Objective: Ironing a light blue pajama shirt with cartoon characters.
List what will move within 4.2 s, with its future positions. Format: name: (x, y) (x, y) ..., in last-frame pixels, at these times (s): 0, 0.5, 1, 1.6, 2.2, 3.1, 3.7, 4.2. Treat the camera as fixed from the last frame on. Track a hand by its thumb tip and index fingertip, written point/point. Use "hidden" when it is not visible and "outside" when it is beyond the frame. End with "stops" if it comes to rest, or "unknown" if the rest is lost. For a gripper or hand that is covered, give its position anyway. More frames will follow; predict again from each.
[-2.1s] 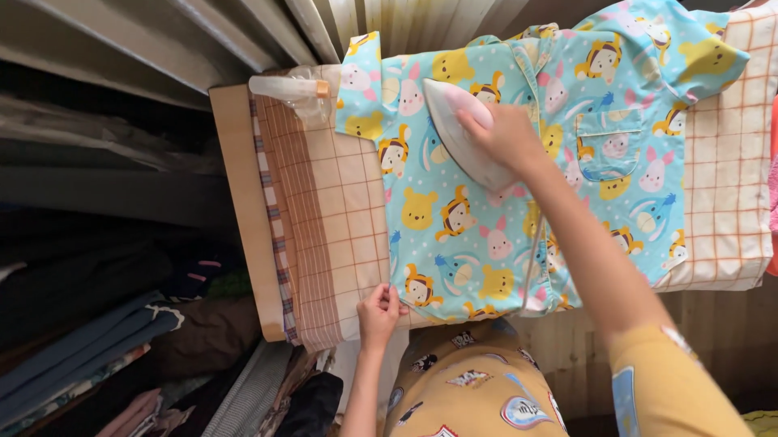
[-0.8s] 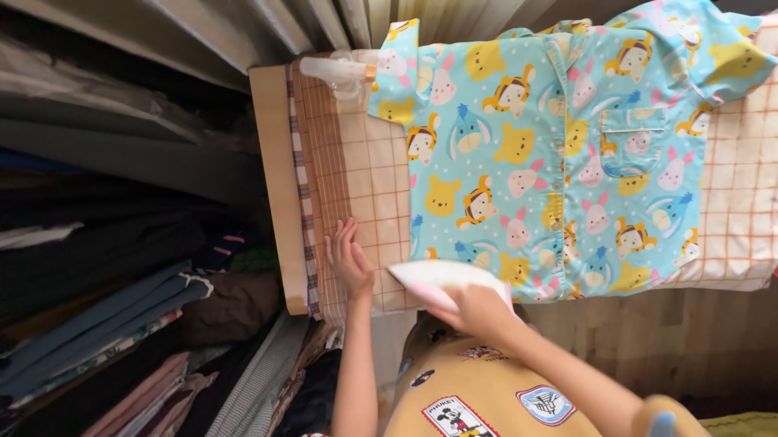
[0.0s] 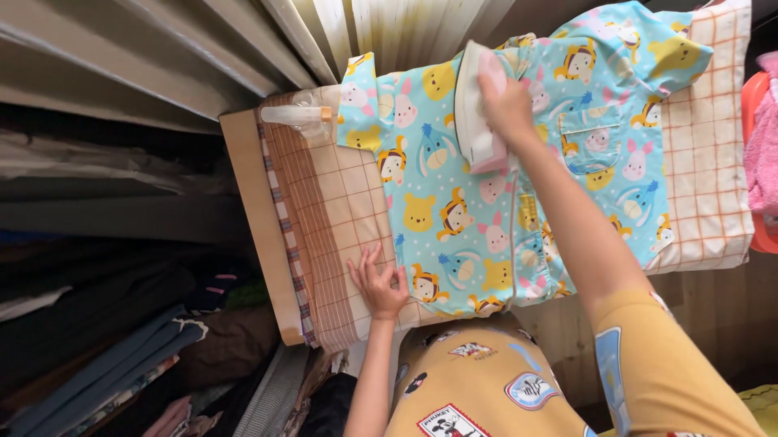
white and pink clothes iron: (481, 109) (497, 230) (432, 232) (525, 300) (535, 194) (495, 320) outside outside
light blue cartoon pajama shirt: (523, 172) (523, 172) (523, 172) (523, 172) (523, 172) (523, 172) (541, 180) (548, 179)
left hand: (401, 268)/(396, 280) (398, 269)/(391, 269) (368, 274)/(352, 254) (412, 270)/(406, 250) (414, 267)/(402, 245) (319, 282)/(321, 273) (439, 300)/(429, 293) (478, 320)/(469, 312)
right hand: (481, 81)/(486, 103) (491, 213)/(496, 222) (416, 211)/(421, 206) (495, 279)/(494, 277) (496, 172)/(497, 181) (464, 317)/(463, 301) outside (679, 186)/(674, 192)

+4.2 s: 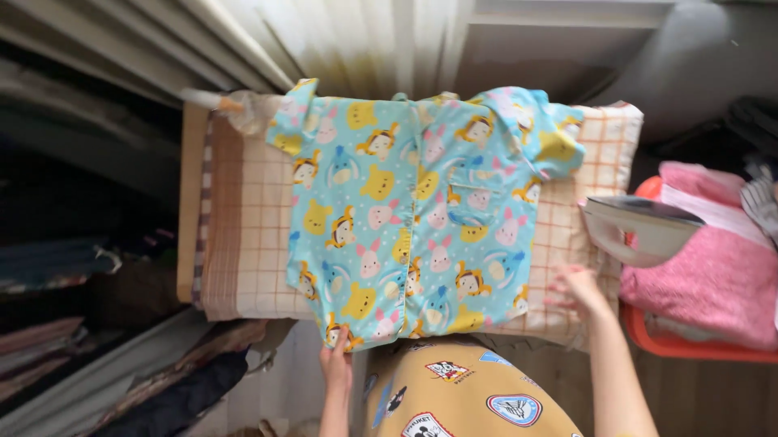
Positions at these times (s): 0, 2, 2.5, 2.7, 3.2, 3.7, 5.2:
white and pink clothes iron: (641, 229) (641, 229) (641, 229) (641, 229) (641, 229) (641, 229) (596, 162)
light blue cartoon pajama shirt: (413, 212) (571, 175) (461, 159) (441, 161) (393, 167) (407, 223) (408, 199)
clear spray bottle: (233, 109) (233, 109) (233, 109) (233, 109) (233, 109) (233, 109) (229, 152)
left hand: (342, 329)/(341, 322) (448, 184)/(453, 143) outside unknown

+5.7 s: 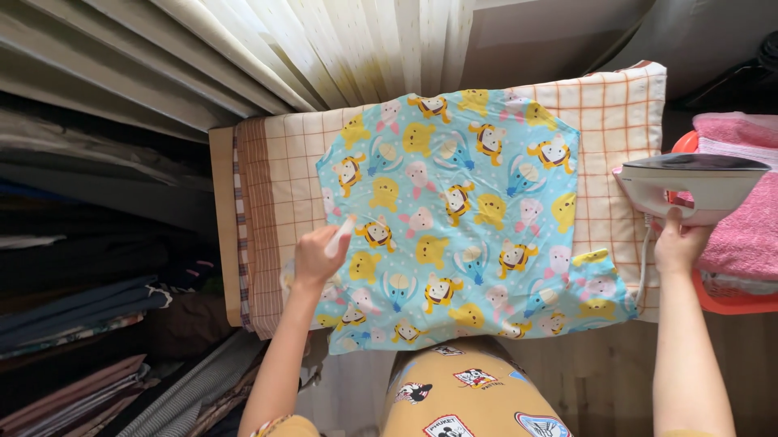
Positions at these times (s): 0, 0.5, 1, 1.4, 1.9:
white and pink clothes iron: (690, 188) (697, 187) (574, 229) (540, 106) (547, 122)
clear spray bottle: (319, 257) (401, 300) (278, 228) (261, 194) (260, 191)
left hand: (353, 234)/(344, 232) (420, 280)/(413, 270) (250, 211)/(251, 206) (260, 187)/(230, 193) (415, 112)/(398, 94)
right hand: (672, 208)/(693, 199) (681, 196)/(704, 186) (540, 245)/(549, 232) (515, 124)/(544, 126) (537, 199)/(556, 200)

